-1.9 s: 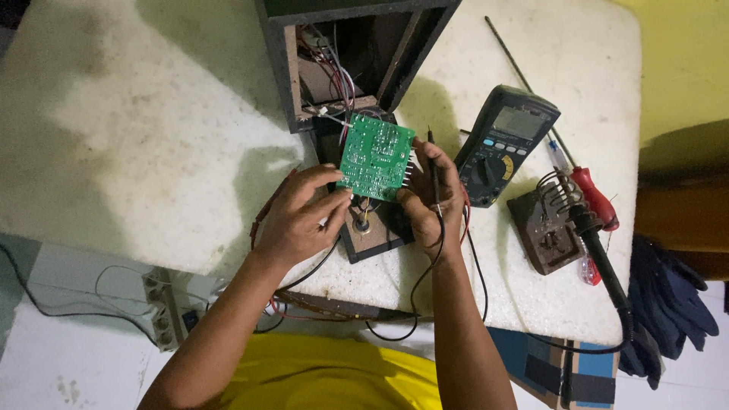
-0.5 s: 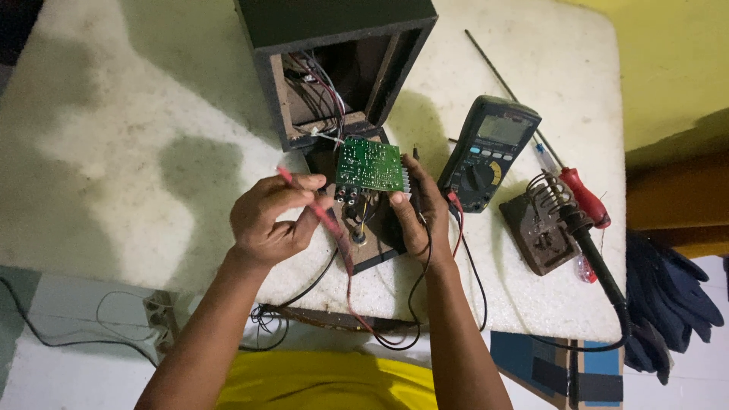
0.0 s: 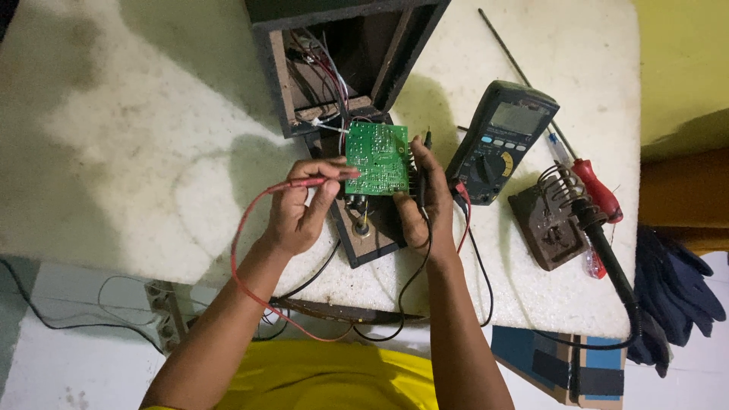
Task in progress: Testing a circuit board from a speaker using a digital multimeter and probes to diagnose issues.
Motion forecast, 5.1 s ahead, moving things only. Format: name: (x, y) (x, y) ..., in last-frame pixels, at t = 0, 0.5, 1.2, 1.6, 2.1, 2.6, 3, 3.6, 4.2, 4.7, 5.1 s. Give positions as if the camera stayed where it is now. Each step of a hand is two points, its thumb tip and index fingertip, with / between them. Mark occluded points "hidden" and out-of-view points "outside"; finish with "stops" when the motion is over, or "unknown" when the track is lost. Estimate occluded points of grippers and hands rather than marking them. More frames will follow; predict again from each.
green circuit board: (378, 159) (380, 158) (381, 160) (383, 159) (393, 152) (392, 141) (394, 146) (389, 127) stops
red multimeter probe: (319, 180) (330, 190) (331, 191) (325, 184) (314, 173) (312, 174) (310, 175) (305, 143) (295, 146) (316, 144) (320, 143)
black multimeter probe: (425, 171) (421, 176) (420, 179) (427, 176) (441, 172) (438, 139) (439, 144) (438, 145) (436, 146) (434, 145) (429, 151)
left hand: (337, 184)/(338, 175) (345, 194)/(344, 186) (343, 196)/(342, 191) (336, 187)/(335, 182) (308, 185)/(306, 174) (324, 178)/(320, 170) (317, 182)/(315, 173) (317, 142)/(316, 126) (308, 146)/(309, 133) (347, 138)/(325, 122) (344, 124)/(328, 120)
right hand: (396, 196)/(416, 146) (393, 199)/(411, 151) (393, 203)/(412, 157) (388, 194)/(410, 158) (408, 175)/(425, 157) (432, 132)/(412, 131) (439, 135)/(414, 133) (428, 136)/(423, 119) (428, 131)/(420, 123) (431, 133)/(420, 118) (415, 128)/(415, 109)

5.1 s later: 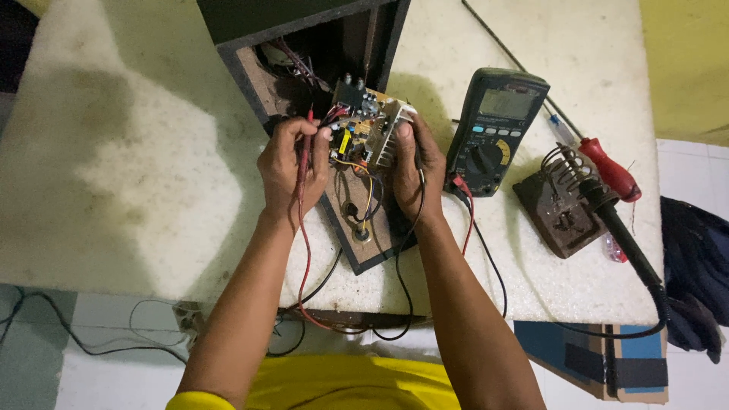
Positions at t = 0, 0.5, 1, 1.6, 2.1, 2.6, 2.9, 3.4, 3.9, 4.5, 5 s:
green circuit board: (367, 129) (367, 130) (371, 128) (365, 128) (356, 145) (354, 170) stops
red multimeter probe: (305, 153) (302, 172) (324, 190) (311, 194) (263, 171) (286, 191) (285, 194) (288, 195) (294, 192) (282, 187) (295, 177)
black multimeter probe: (416, 148) (413, 149) (416, 149) (412, 148) (420, 156) (407, 187) (399, 181) (410, 165) (405, 179) (397, 172) (391, 173)
left hand: (327, 131)/(311, 129) (317, 157)/(314, 149) (334, 164)/(339, 119) (321, 170)/(333, 145) (283, 141)/(296, 134) (326, 180)/(319, 161) (335, 192)/(311, 164) (337, 194)/(315, 168) (342, 195)/(320, 173) (314, 166)/(314, 151) (315, 159)/(326, 138)
right hand: (397, 127)/(398, 107) (393, 127)/(395, 111) (395, 129)/(395, 113) (395, 129)/(395, 115) (397, 161)/(401, 136) (371, 207)/(381, 187) (373, 210)/(371, 169) (393, 178)/(395, 144) (391, 172)/(391, 156) (381, 168)/(382, 160) (370, 165)/(371, 155)

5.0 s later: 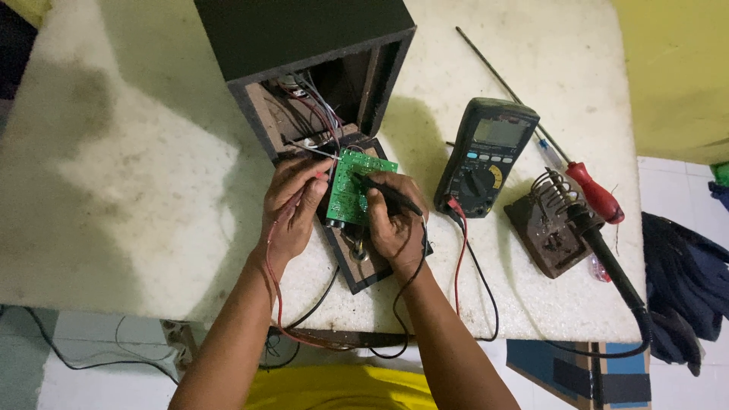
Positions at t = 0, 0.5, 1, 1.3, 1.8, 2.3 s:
left hand: (319, 179)/(329, 158) (328, 177)/(328, 170) (335, 181)/(333, 173) stops

